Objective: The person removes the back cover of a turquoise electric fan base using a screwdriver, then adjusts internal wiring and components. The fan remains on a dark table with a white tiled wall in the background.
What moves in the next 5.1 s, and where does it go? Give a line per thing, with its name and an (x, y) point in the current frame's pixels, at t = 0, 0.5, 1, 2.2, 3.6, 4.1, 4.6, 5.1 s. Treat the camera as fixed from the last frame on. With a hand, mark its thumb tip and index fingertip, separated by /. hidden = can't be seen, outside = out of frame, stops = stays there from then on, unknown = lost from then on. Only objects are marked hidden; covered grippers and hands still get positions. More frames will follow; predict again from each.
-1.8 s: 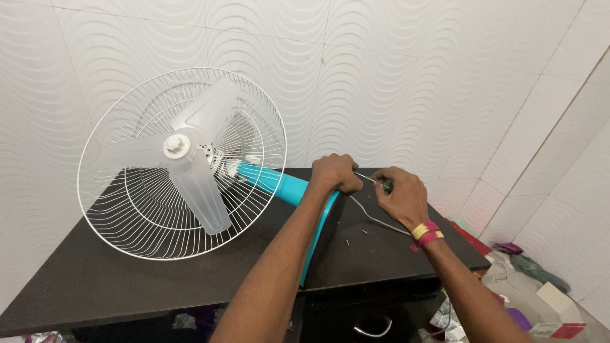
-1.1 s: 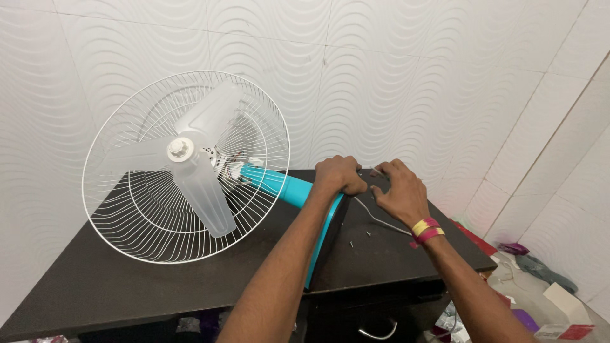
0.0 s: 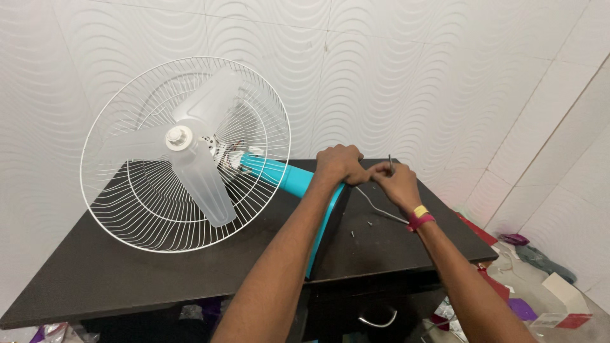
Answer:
green-handled screwdriver: (391, 168) (394, 201) (367, 222) stops
small metal screw: (370, 172) (376, 215) hidden hidden hidden hidden hidden hidden
left hand: (365, 176)/(355, 164) (352, 180)/(356, 162) (354, 178)/(360, 155) (352, 181)/(358, 157) (353, 176)/(357, 156) (357, 171)/(357, 156) (348, 158)/(358, 156) (347, 160)/(356, 157)
right hand: (373, 175)/(372, 175) (383, 211)/(386, 202) (371, 224)/(365, 217) (366, 220)/(362, 215) (369, 227)/(359, 215) (362, 223)/(357, 215) stops

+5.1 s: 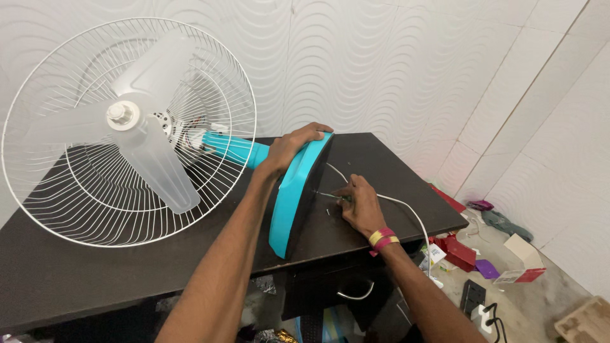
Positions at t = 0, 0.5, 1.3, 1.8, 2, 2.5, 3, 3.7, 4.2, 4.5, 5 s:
green-handled screwdriver: (340, 197) (336, 196) (339, 196) (371, 172) (374, 177) (342, 197) (342, 199) (340, 198) (338, 198) stops
right hand: (342, 202)/(336, 193) (339, 194)/(336, 192) (335, 199)/(337, 193) (372, 175)/(370, 166) (372, 178)/(366, 168) (343, 200)/(343, 196) (343, 204)/(338, 195) (341, 202)/(336, 194) (343, 193)/(346, 197) (343, 196)/(342, 196) (336, 196)/(341, 195)

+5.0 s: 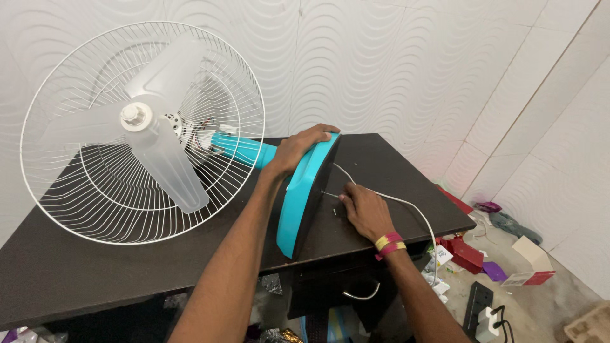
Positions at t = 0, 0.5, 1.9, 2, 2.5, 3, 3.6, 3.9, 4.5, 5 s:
right hand: (343, 197)/(348, 196) (343, 202)/(346, 197) (345, 199)/(339, 195) (345, 197)/(336, 194) (335, 195)/(328, 190) stops

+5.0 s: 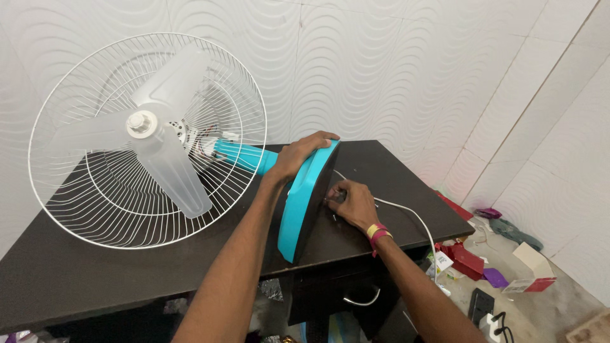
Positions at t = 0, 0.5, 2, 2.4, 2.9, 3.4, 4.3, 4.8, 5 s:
green-handled screwdriver: (339, 194) (339, 198) (340, 198) (341, 199) (346, 190) (366, 156) (350, 160) (337, 173) (339, 175)
black plastic base cover: (315, 203) (316, 203) (316, 203) (317, 203) (318, 203) (317, 201) (319, 199) (300, 200) (298, 203)
right hand: (331, 202)/(332, 196) (330, 201)/(333, 198) (329, 201)/(331, 198) (328, 202)/(332, 198) (339, 191)/(342, 188) (365, 142)/(359, 146) (345, 141)/(341, 148) (326, 152)/(324, 161) (322, 157)/(326, 167)

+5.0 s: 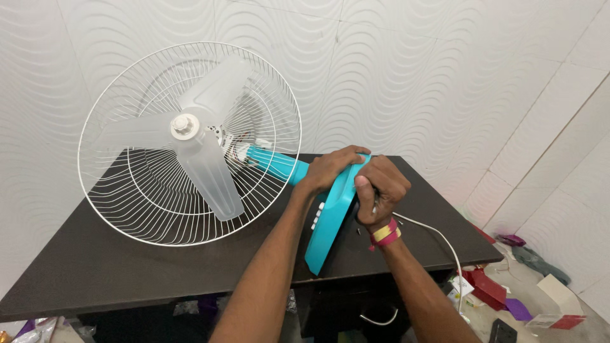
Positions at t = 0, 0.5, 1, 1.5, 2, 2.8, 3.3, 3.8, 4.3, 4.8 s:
green-handled screwdriver: (375, 192) (394, 179) (408, 169) (419, 162) (404, 174) (418, 206) (387, 206) (388, 205) (397, 211) (403, 191)
black plastic base cover: (345, 219) (367, 235) (434, 171) (414, 177) (381, 182) (388, 183) stops
small metal screw: (378, 214) (378, 214) (378, 214) (378, 214) (378, 214) (378, 214) (381, 215) (382, 214) (382, 217) (389, 193)
right hand: (359, 174)/(361, 183) (397, 196)/(400, 208) (487, 115)/(481, 135) (405, 146)/(409, 155) (392, 171)/(393, 172) (408, 219)/(416, 214) (383, 214)/(383, 212) (384, 211)/(380, 207) (391, 219)/(385, 215) (392, 192)/(391, 190)

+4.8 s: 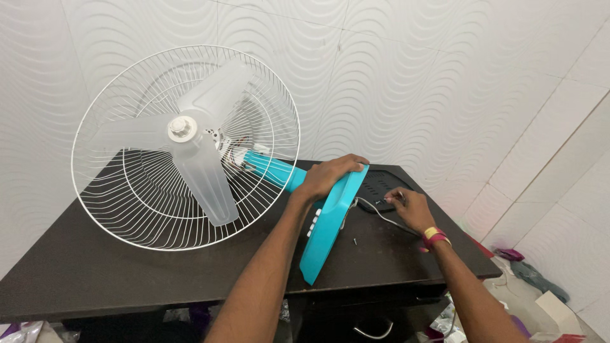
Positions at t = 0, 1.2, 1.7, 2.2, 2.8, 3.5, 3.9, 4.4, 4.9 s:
turquoise table fan: (239, 157) (238, 158) (242, 157) (273, 156) (281, 172) (262, 184) (265, 182) (263, 182) (275, 189)
green-handled screwdriver: (401, 198) (365, 238) (400, 202) (410, 218) (404, 234) (390, 223) (387, 223) (392, 242) (384, 256)
small metal screw: (355, 241) (351, 245) (392, 201) (411, 215) (467, 256) stops
small metal screw: (387, 199) (463, 252) stops
left hand: (359, 167)/(366, 166) (359, 167)/(366, 167) (362, 169)/(370, 166) (373, 197)/(395, 188) (308, 269)/(320, 220) (320, 291)/(295, 265) (319, 289)/(294, 264) (312, 292)/(291, 263) (331, 319)/(315, 316)
right hand: (390, 199)/(389, 197) (355, 245)/(352, 243) (394, 200)/(392, 196) (399, 214)/(401, 207) (390, 229)/(391, 216) (384, 216)/(389, 196) (378, 221)/(383, 219) (362, 242)/(371, 228) (371, 244)/(370, 239)

